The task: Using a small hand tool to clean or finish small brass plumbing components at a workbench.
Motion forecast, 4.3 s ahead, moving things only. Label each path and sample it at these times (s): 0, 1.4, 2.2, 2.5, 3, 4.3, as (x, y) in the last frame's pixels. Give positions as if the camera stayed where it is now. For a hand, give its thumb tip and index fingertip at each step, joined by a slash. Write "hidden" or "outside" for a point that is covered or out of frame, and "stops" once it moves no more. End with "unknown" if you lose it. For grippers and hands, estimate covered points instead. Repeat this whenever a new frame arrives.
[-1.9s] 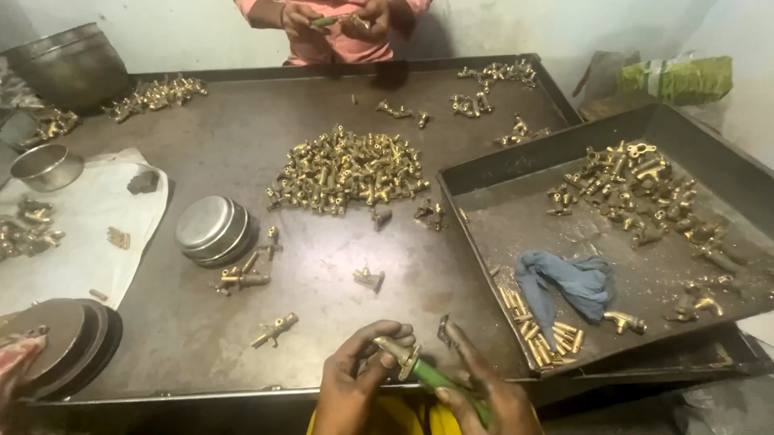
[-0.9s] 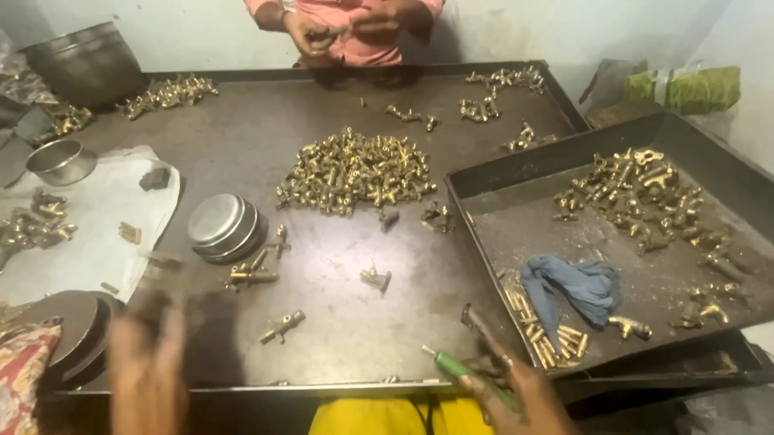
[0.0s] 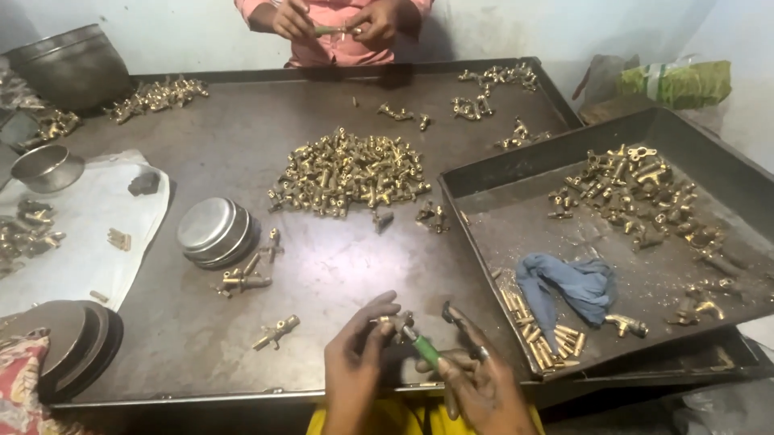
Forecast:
green-handled hand tool: (429, 353) (442, 426) (454, 423) (448, 429) (422, 408) (461, 382)
small brass tap fitting: (394, 324) (406, 415) (412, 424) (403, 425) (384, 379) (412, 348)
left hand: (388, 326)/(398, 313) (438, 399)/(440, 393) (445, 409)/(452, 414) (439, 421)/(438, 422) (415, 361)/(411, 353) (406, 347)/(409, 317)
right hand: (445, 365)/(456, 313) (453, 366)/(453, 325) (432, 403)/(437, 348) (427, 374)/(412, 352) (438, 403)/(449, 342) (464, 386)/(478, 327)

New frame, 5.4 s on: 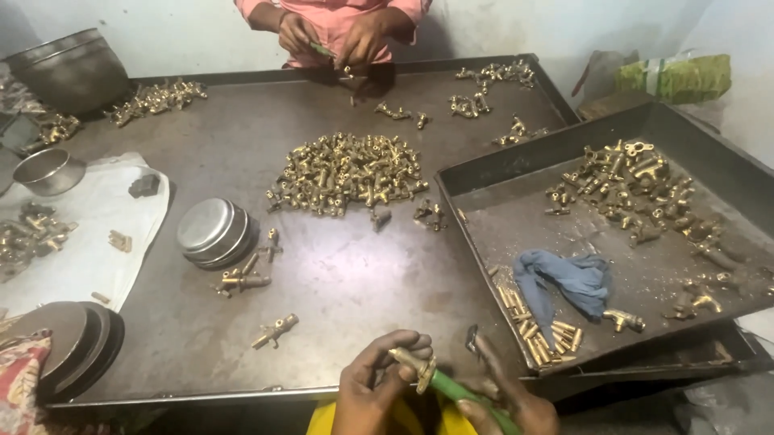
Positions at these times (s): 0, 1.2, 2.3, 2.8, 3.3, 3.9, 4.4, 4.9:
green-handled hand tool: (460, 393) (464, 378) (440, 338) (431, 341) (440, 367) (423, 422) (451, 425) (447, 429)
small brass tap fitting: (415, 365) (198, 292) hidden hidden hidden hidden hidden hidden
small brass tap fitting: (380, 219) (380, 219) (389, 296) (390, 327) (351, 350) (393, 400) (412, 417) (407, 422)
left hand: (411, 364)/(411, 335) (209, 305)/(233, 296) (390, 292)/(404, 283) (398, 325)/(398, 309) (360, 352)/(358, 320) (423, 386)/(425, 374) (442, 402)/(449, 406) (442, 417)/(443, 418)
right hand: (467, 387)/(484, 330) (471, 377)/(481, 317) (443, 351)/(461, 298) (442, 359)/(432, 299) (453, 377)/(466, 315) (435, 394)/(450, 321) (449, 369)/(454, 314) (428, 378)/(411, 353)

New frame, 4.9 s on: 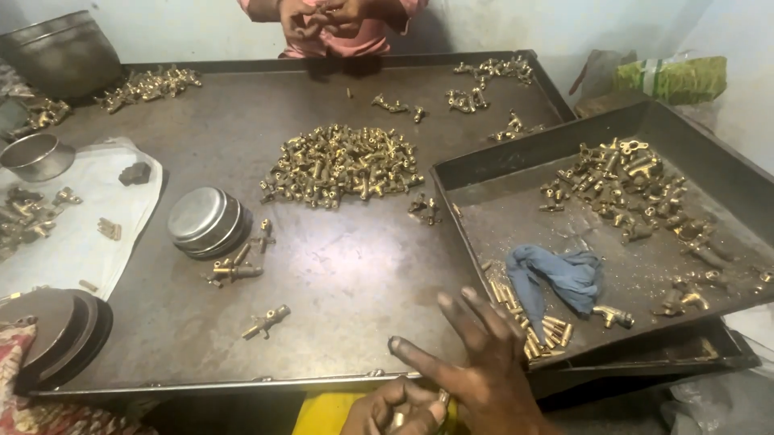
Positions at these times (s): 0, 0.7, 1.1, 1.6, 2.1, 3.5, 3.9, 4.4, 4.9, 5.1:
green-handled hand tool: (437, 425) (418, 396) (405, 404) (418, 398) (423, 401) (442, 387) (436, 385) (433, 401) (451, 397) (449, 387)
small brass tap fitting: (397, 418) (365, 376) (354, 350) (382, 351) (389, 362) (394, 359) (391, 350) (338, 324) (376, 346) (402, 358)
left hand: (432, 413)/(433, 414) (394, 358)/(384, 349) (323, 317)/(349, 305) (364, 337)/(369, 311) (383, 356)/(386, 329) (382, 351)/(387, 325) (386, 349)/(389, 326) (328, 320)/(329, 296) (365, 342)/(369, 317) (396, 360)/(397, 330)
right hand: (418, 374)/(402, 349) (429, 399)/(449, 334) (425, 415)/(431, 351) (434, 398)/(433, 343) (442, 398)/(417, 405) (447, 396)/(457, 347) (424, 395)/(453, 332) (456, 395)/(444, 352) (450, 402)/(472, 335) (451, 385)/(452, 344)

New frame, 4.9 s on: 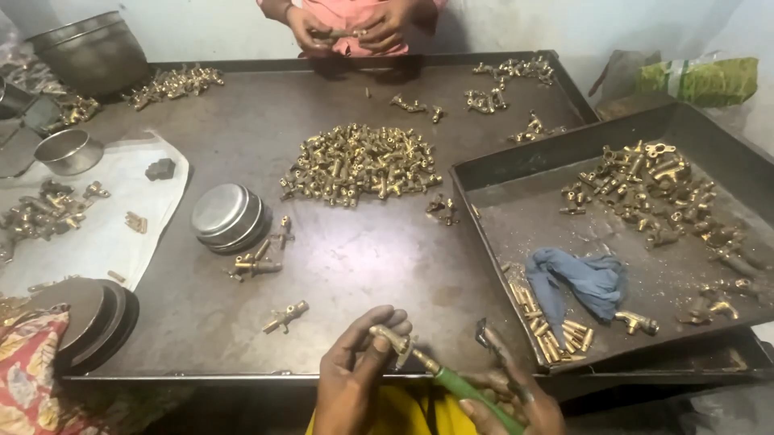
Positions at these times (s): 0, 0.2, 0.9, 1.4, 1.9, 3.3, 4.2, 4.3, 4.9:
green-handled hand tool: (469, 394) (469, 383) (458, 382) (487, 375) (458, 331) (446, 352) (435, 377) (438, 383) (467, 416)
small brass tap fitting: (394, 341) (420, 353) (415, 357) (188, 265) hidden hidden hidden hidden hidden
small brass tap fitting: hidden hidden hidden hidden hidden (390, 323) (397, 378) (395, 382) (431, 406)
left hand: (384, 336)/(387, 311) (415, 354)/(415, 325) (411, 358)/(410, 330) (190, 304)/(191, 278) (409, 227)/(408, 211) (388, 327)/(385, 312) (419, 370)/(422, 341) (425, 369)/(426, 349) (459, 399)/(461, 402)
right hand: (468, 398)/(491, 333) (470, 382)/(473, 341) (458, 386)/(467, 342) (488, 375)/(482, 319) (456, 341)/(469, 292) (448, 364)/(456, 305) (442, 390)/(470, 321) (441, 393)/(465, 327) (449, 379)/(461, 330)

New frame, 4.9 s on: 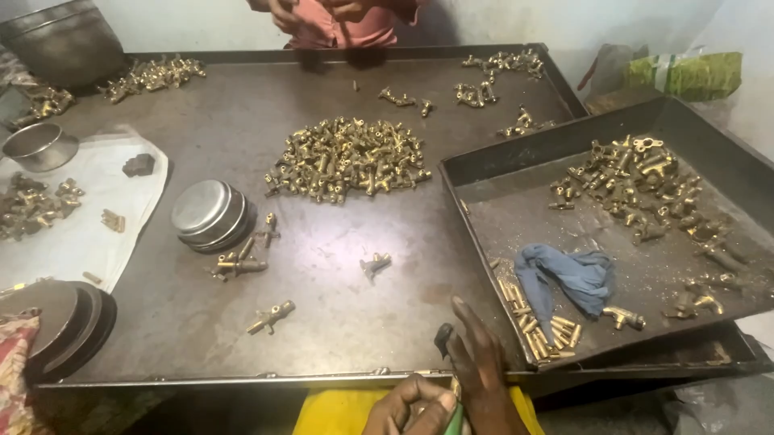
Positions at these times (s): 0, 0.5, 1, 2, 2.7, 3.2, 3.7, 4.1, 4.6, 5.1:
green-handled hand tool: (453, 419) (446, 418) (426, 406) (423, 387) (441, 390) (436, 398) (451, 382) (451, 397) (467, 378) (457, 379)
small brass tap fitting: (417, 410) (402, 404) (386, 398) (393, 355) (397, 352) (341, 318) (400, 352) (399, 364) (90, 254) hidden
small brass tap fitting: (375, 265) (375, 265) (375, 265) (375, 265) (375, 265) (375, 265) (375, 265) (375, 265) (375, 265) (384, 278)
left hand: (445, 402)/(447, 405) (437, 403)/(441, 409) (421, 387)/(423, 383) (378, 342)/(383, 323) (389, 365)/(394, 316) (341, 325)/(326, 287) (390, 356)/(387, 321) (397, 366)/(395, 337) (162, 267)/(182, 274) (389, 278)/(387, 277)
right hand: (434, 383)/(446, 334) (425, 380)/(410, 349) (453, 387)/(454, 326) (442, 399)/(464, 336) (451, 382)/(436, 383) (454, 390)/(431, 373) (444, 391)/(467, 326) (446, 392)/(471, 334) (466, 382)/(481, 316) (457, 385)/(478, 325)

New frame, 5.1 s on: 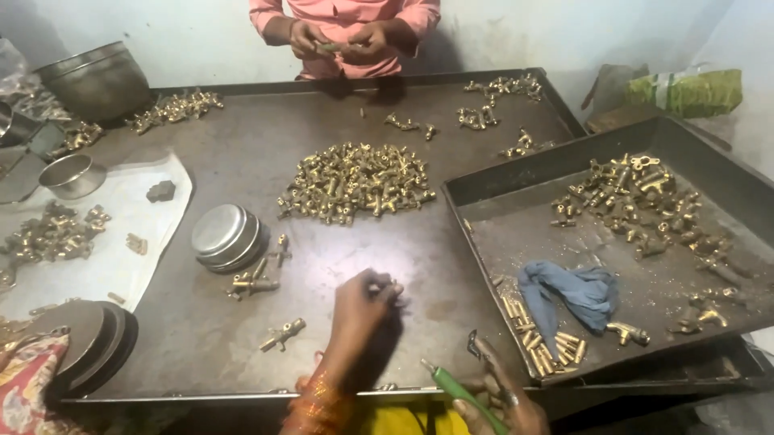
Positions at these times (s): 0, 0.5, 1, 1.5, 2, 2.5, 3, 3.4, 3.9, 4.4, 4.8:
green-handled hand tool: (460, 391) (443, 371) (440, 390) (422, 417) (453, 430) (451, 434) (415, 412) (424, 398) (408, 406) (431, 386) (430, 408)
small brass tap fitting: (387, 290) (395, 340) (354, 363) (380, 403) (412, 421) outside (376, 396) (356, 365) (378, 362) (397, 353) (397, 370)
left hand: (392, 291)/(391, 290) (402, 333)/(389, 325) (356, 367)/(352, 328) (415, 385)/(414, 363) (446, 414)/(446, 415) (437, 422)/(438, 423) (409, 376)/(407, 367) (371, 348)/(380, 347) (356, 332)/(377, 323) (380, 350)/(393, 322) (391, 367)/(396, 340)
right hand: (460, 397)/(480, 338) (443, 381)/(457, 320) (449, 391)/(466, 334) (433, 413)/(452, 330) (427, 397)/(445, 340) (410, 399)/(402, 359) (430, 400)/(446, 336) (439, 409)/(451, 347) (425, 418)/(440, 351) (449, 401)/(466, 334) (452, 403)/(426, 375)

